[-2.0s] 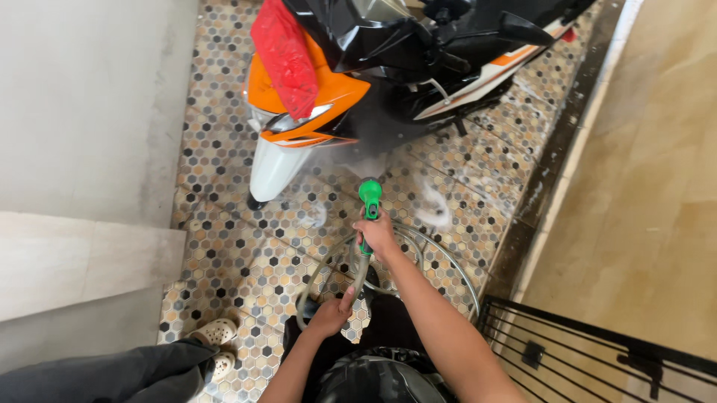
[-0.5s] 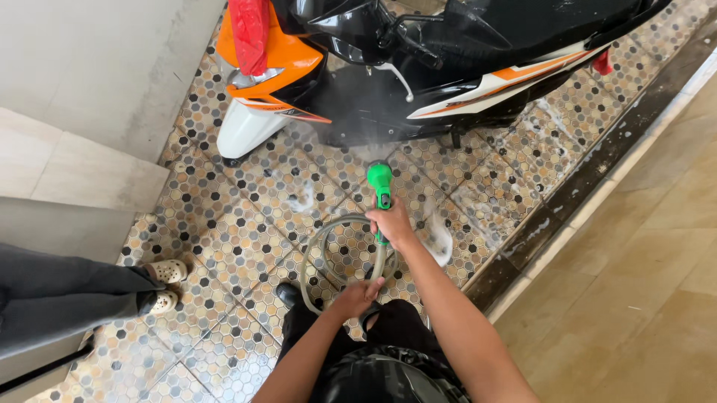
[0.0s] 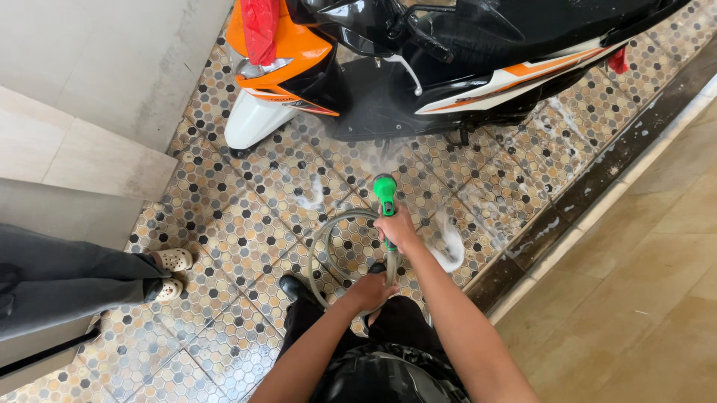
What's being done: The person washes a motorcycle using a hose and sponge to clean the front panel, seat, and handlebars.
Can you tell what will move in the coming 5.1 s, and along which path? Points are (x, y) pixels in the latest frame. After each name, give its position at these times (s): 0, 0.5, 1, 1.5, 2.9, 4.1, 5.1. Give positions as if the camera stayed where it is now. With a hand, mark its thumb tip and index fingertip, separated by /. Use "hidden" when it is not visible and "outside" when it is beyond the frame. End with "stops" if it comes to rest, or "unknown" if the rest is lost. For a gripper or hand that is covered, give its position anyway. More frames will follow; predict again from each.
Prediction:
green spray nozzle: (385, 193) (380, 187) (394, 199) (462, 198) outside (453, 268) (535, 195)
translucent grey hose: (391, 272) (391, 269) (397, 278) (418, 276) (365, 316) (304, 216) (388, 200)
left hand: (403, 288)/(392, 283) (402, 277)/(391, 270) (409, 289)/(396, 278) (427, 285)/(417, 270) (336, 282)/(336, 280) (317, 234)/(314, 223) (402, 191)/(395, 212)
right hand: (376, 225)/(378, 216) (375, 223)/(374, 214) (387, 231)/(385, 223) (436, 220)/(443, 213) outside (426, 283)/(430, 278) (517, 218)/(520, 211)

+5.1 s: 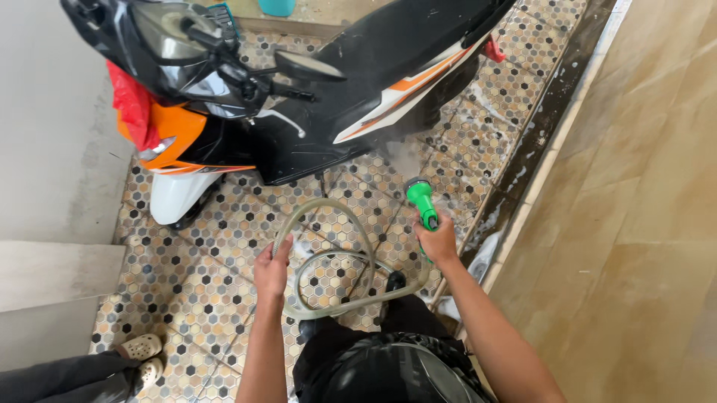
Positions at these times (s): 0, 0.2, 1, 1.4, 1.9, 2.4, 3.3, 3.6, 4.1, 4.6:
green spray nozzle: (422, 201) (438, 192) (415, 209) (400, 216) (356, 220) (400, 211) (441, 193) (448, 187) (490, 142) (510, 150)
translucent grey hose: (278, 249) (290, 243) (285, 240) (266, 258) (233, 290) (270, 256) (316, 216) (335, 212) (400, 174) (432, 161)
left hand: (289, 236)/(289, 256) (297, 235)/(301, 253) (292, 226)/(298, 248) (270, 246)/(278, 265) (235, 281)/(246, 293) (273, 250)/(281, 269) (325, 208)/(327, 230) (344, 204)/(346, 224) (412, 165)/(407, 178) (447, 148)/(428, 164)
right hand: (414, 226)/(414, 220) (430, 217)/(430, 212) (410, 232)/(409, 230) (395, 237)/(395, 236) (357, 241)/(359, 240) (397, 233)/(397, 231) (432, 216)/(433, 211) (445, 208)/(445, 204) (486, 161)/(483, 159) (509, 166)/(506, 167)

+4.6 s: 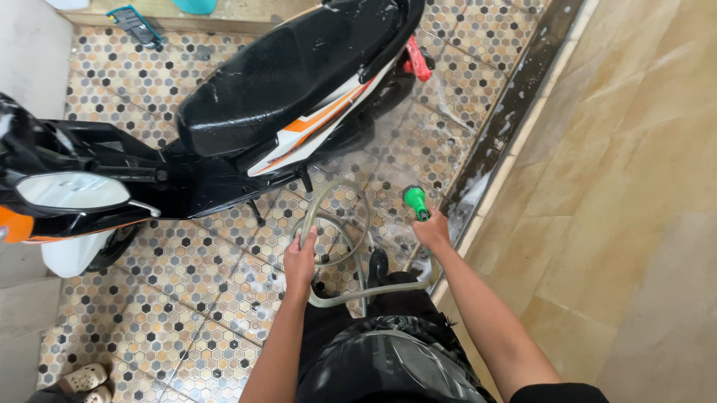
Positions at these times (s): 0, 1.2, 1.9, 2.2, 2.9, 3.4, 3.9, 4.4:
green spray nozzle: (417, 201) (400, 205) (377, 188) (368, 186) (386, 193) (442, 153) (449, 152) (472, 136)
translucent grey hose: (304, 241) (310, 262) (261, 272) (250, 282) (280, 272) (303, 237) (308, 242) (302, 237)
left hand: (314, 229)/(305, 237) (320, 251)/(310, 260) (264, 261)/(275, 274) (251, 271)/(264, 280) (283, 259)/(292, 273) (306, 222)/(316, 241) (311, 229)/(322, 242) (305, 223)/(320, 235)
right hand: (413, 222)/(414, 219) (403, 231)/(402, 227) (380, 219)/(379, 211) (372, 216)/(369, 209) (387, 219)/(387, 215) (435, 185)/(436, 178) (439, 178)/(441, 178) (462, 169)/(461, 161)

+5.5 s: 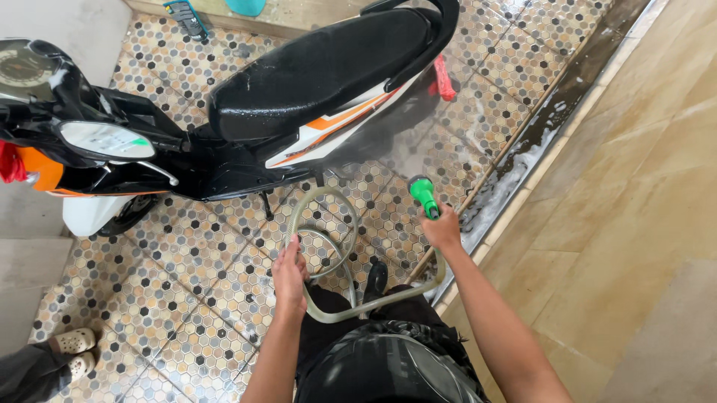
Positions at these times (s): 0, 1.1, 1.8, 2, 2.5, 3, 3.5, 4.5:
green spray nozzle: (425, 196) (408, 194) (437, 180) (423, 198) (428, 195) (430, 178) (483, 124) (501, 40)
translucent grey hose: (289, 246) (276, 256) (294, 224) (278, 227) (267, 208) (291, 195) (349, 162) (400, 74)
left hand: (294, 237)/(301, 252) (279, 244)/(290, 255) (299, 215)/(310, 229) (285, 219)/(296, 235) (273, 199)/(278, 215) (296, 185)/(305, 198) (351, 150)/(359, 164) (398, 62)/(400, 71)
right hand: (418, 220)/(419, 219) (403, 219)/(407, 216) (423, 201)/(426, 205) (416, 221)/(416, 220) (415, 221)/(416, 217) (423, 203)/(424, 199) (477, 149)/(478, 146) (507, 58)/(505, 48)

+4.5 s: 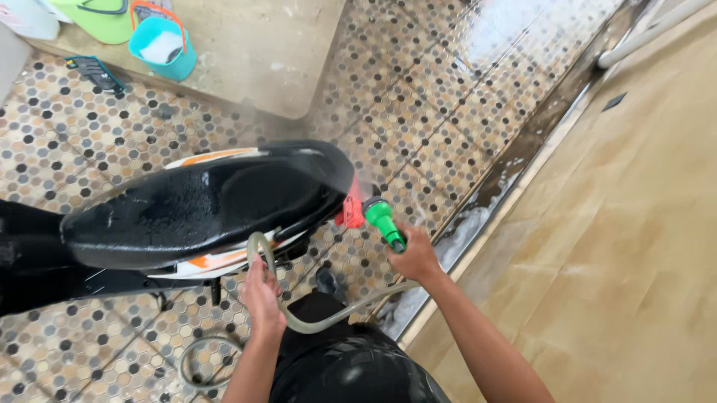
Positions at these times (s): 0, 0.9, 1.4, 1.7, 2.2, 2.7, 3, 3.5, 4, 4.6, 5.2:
green spray nozzle: (384, 223) (344, 160) (346, 141) (360, 160) (402, 144) (388, 61) (388, 44) (406, 26) (406, 29) outside outside
translucent grey hose: (262, 266) (278, 273) (367, 305) (453, 320) (522, 259) (511, 159) (528, 134) (552, 97) (545, 70) (518, 40) (526, 33)
left hand: (257, 259)/(268, 255) (279, 270)/(293, 272) (367, 303)/(369, 291) (449, 319)/(454, 303) (520, 260)/(520, 247) (509, 162)/(506, 153) (528, 135)/(521, 129) (552, 96)/(543, 90) (532, 64)/(531, 65) (504, 32)/(504, 38) (510, 24)/(513, 30)
right hand: (385, 247)/(389, 229) (365, 177)/(349, 162) (367, 153)/(362, 151) (386, 166)/(385, 163) (424, 143)/(421, 143) (408, 60)/(403, 60) (410, 46)/(406, 46) (428, 28)/(423, 28) (421, 22)/(419, 24) outside outside

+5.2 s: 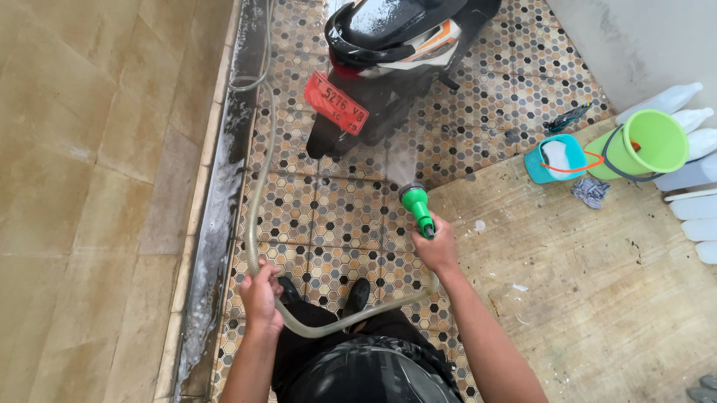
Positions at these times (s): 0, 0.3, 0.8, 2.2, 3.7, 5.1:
green spray nozzle: (418, 208) (416, 223) (412, 203) (403, 183) (407, 184) (416, 203)
translucent grey hose: (253, 266) (263, 272) (250, 249) (300, 233) (294, 236) (285, 238)
left hand: (278, 269)/(270, 263) (283, 273)/(277, 268) (274, 250)/(263, 242) (320, 236)/(316, 231) (317, 242)/(309, 234) (307, 244)/(300, 236)
right hand: (414, 233)/(414, 231) (413, 244)/(415, 246) (405, 230)/(406, 228) (402, 210)/(401, 208) (401, 211)/(404, 209) (413, 224)/(415, 226)

